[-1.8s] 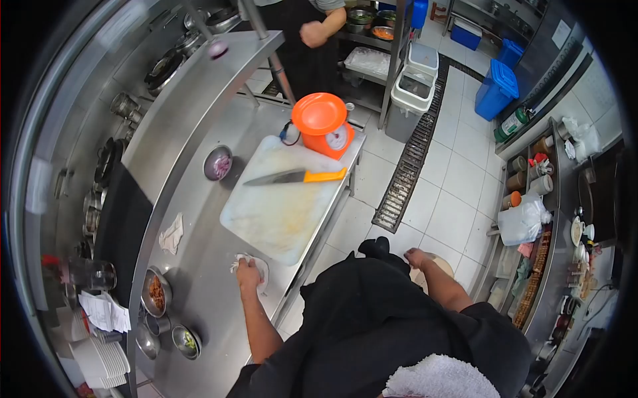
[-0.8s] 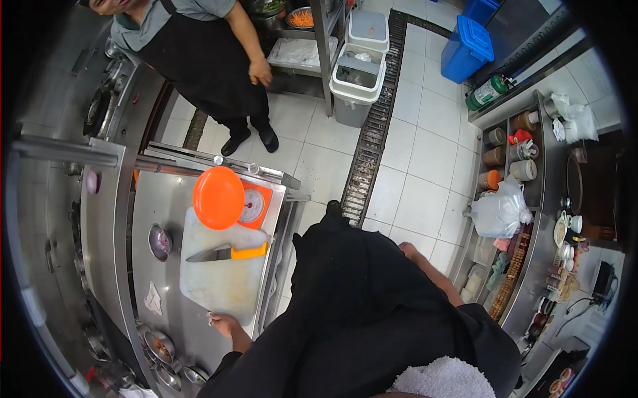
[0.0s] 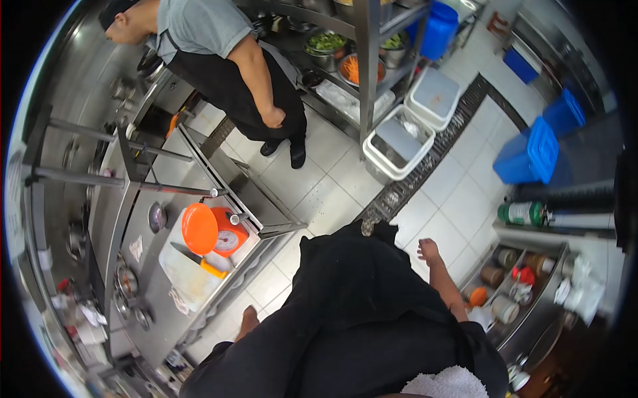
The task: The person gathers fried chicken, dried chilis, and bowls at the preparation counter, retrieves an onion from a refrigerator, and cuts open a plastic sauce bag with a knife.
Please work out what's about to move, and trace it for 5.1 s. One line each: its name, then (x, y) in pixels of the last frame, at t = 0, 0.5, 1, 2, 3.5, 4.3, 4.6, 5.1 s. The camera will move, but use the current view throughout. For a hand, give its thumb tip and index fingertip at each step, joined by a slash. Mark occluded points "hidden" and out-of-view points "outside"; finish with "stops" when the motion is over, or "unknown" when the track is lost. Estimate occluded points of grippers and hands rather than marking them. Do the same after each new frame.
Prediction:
small steel bowl: hidden hidden (285, 21) (273, 18) (369, 186) (226, 312) (192, 321) (159, 311)
left hand: (255, 306)/(253, 310) (303, 192)/(301, 195) (281, 35)/(278, 37) (272, 21)/(276, 26) (357, 193)/(347, 174) (235, 320)/(226, 310) (208, 325)/(205, 318) (168, 320)/(167, 313)
right hand: (418, 240)/(418, 242) (428, 228)/(429, 228) (416, 178)/(416, 184) (416, 137)/(418, 145) (379, 170)/(369, 177) (239, 300)/(252, 302) (202, 313)/(211, 310) (46, 259)/(46, 254)

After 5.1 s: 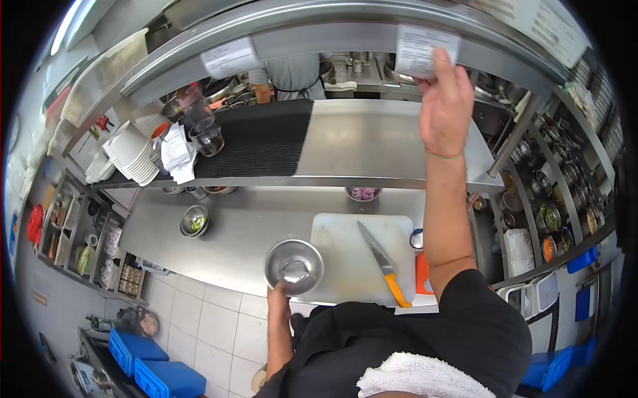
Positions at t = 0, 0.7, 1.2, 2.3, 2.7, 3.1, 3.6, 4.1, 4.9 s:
small steel bowl: (294, 268) (247, 252) (246, 246) (214, 257) (214, 248) (220, 237) (218, 235) (218, 241) (216, 252)
perforated steel colander: (220, 190) (220, 190) hidden (218, 177) (222, 184) (226, 186) (214, 210) (206, 218) (230, 188)
fried chicken pieces: hidden hidden hidden (218, 181) (222, 186) (223, 189) (208, 227) (216, 241) (214, 250)
paper order ticket: (229, 58) (242, 59) (253, 56) hidden hidden hidden hidden hidden hidden
left hand: (285, 284)/(282, 273) (231, 257)/(236, 246) (230, 252)/(237, 241) (207, 264)/(209, 259) (206, 255)/(208, 249) (205, 236)/(214, 237) (202, 237)/(214, 236) (203, 246)/(214, 242) (200, 256)/(209, 252)
right hand: (444, 56)/(434, 51) (210, 55)/(223, 60) (216, 59)/(247, 49) (227, 181)/(234, 183) (231, 179)/(238, 180) (239, 184)/(241, 181) (230, 211)/(232, 210) (222, 216)/(223, 217) (237, 193)/(239, 195)

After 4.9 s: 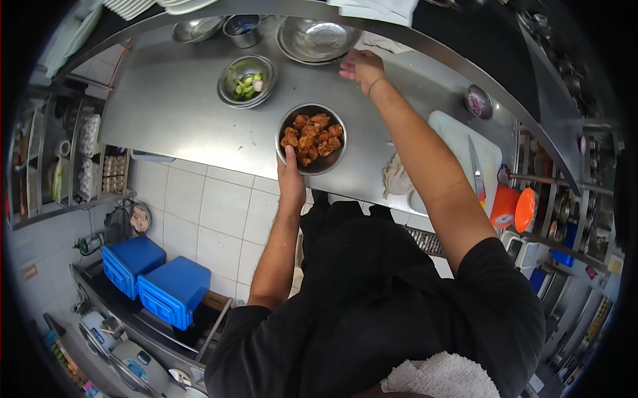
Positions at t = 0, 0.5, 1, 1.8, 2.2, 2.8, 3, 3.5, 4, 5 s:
small steel bowl: (311, 139) (438, 220) (518, 280) (552, 239) (565, 223) (573, 164) (572, 145) (571, 146) (569, 146) (570, 152)
fried chicken pieces: (312, 137) (439, 219) (518, 279) (552, 239) (565, 223) (573, 164) (572, 145) (571, 146) (569, 147) (570, 152)
left hand: (286, 147)/(289, 137) (425, 214)/(428, 205) (519, 261)/(514, 259) (556, 226)/(551, 229) (569, 215)/(564, 214) (575, 154)/(572, 154) (574, 135)/(570, 136) unknown
right hand: (351, 51)/(348, 55) (464, 231)/(460, 229) (525, 291)/(531, 283) (561, 253)/(563, 250) (573, 240)/(576, 237) (602, 209)/(604, 207) (605, 201)/(604, 201) (595, 189)/(596, 193) stops

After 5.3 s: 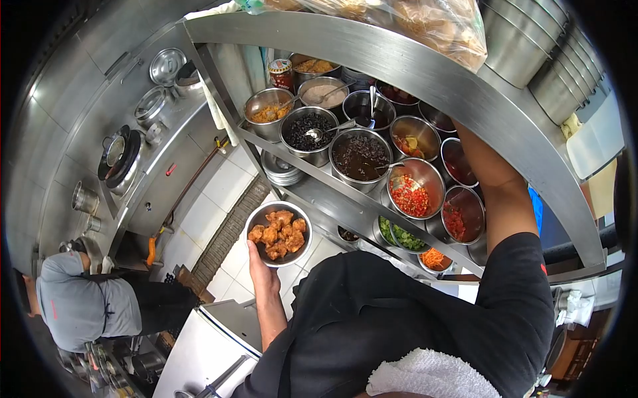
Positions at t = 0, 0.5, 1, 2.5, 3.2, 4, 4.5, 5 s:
small steel bowl: (274, 232) (269, 233) (274, 234) (272, 232) (194, 289) (195, 380) hidden hidden
fried chicken pieces: (274, 232) (269, 234) (274, 234) (272, 231) (195, 289) (196, 380) hidden hidden
dried red chilies: hidden hidden (393, 86) (277, 248) (209, 292) hidden hidden hidden
right hand: (403, 89)/(399, 84) (408, 83)/(401, 77) (400, 85)/(389, 78) (306, 150)/(291, 144) (401, 77)/(392, 68) (361, 71)/(353, 64) (331, 93)/(321, 87) (246, 341)/(225, 350)

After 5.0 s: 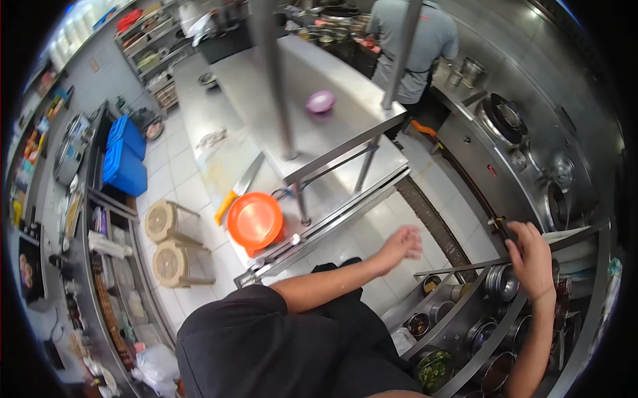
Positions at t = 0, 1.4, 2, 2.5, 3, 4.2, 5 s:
small steel bowl: hidden (269, 123) (318, 123) (225, 89) (175, 83) (210, 43) (208, 38)
fried chicken pieces: hidden (270, 124) (319, 122) (223, 90) (174, 83) (208, 43) (206, 37)
dried red chilies: hidden hidden hidden (218, 83) (171, 78) (212, 42) (214, 37)
left hand: (416, 238)/(418, 229) (138, 229)/(146, 226) (149, 230)/(151, 237) (166, 116)/(171, 118) (179, 94)/(178, 97) (218, 49)/(220, 51) (222, 51)/(224, 51)
right hand: (514, 243)/(515, 226) (272, 147)/(279, 150) (326, 127)/(331, 129) (234, 105)/(238, 103) (187, 97)/(189, 98) (203, 114)/(203, 117) (203, 120)/(203, 125)

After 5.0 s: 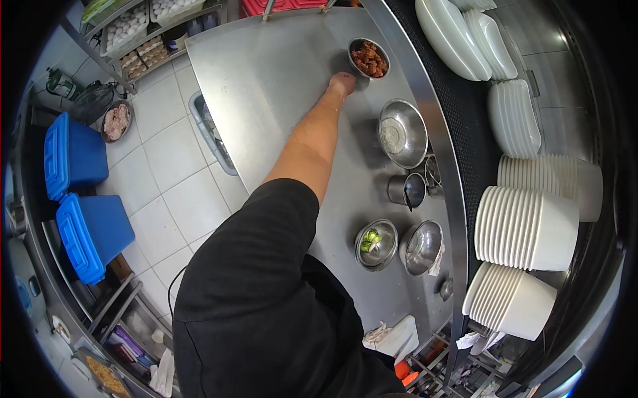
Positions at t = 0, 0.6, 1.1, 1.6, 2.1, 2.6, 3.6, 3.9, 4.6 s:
left hand: (353, 79)/(354, 79) (353, 111)/(356, 108) (354, 111)/(356, 108) (355, 112)/(356, 109) (357, 111)/(358, 109) (356, 109)/(356, 105) (351, 106)/(354, 93) (352, 107)/(355, 95) (370, 77)/(369, 63)

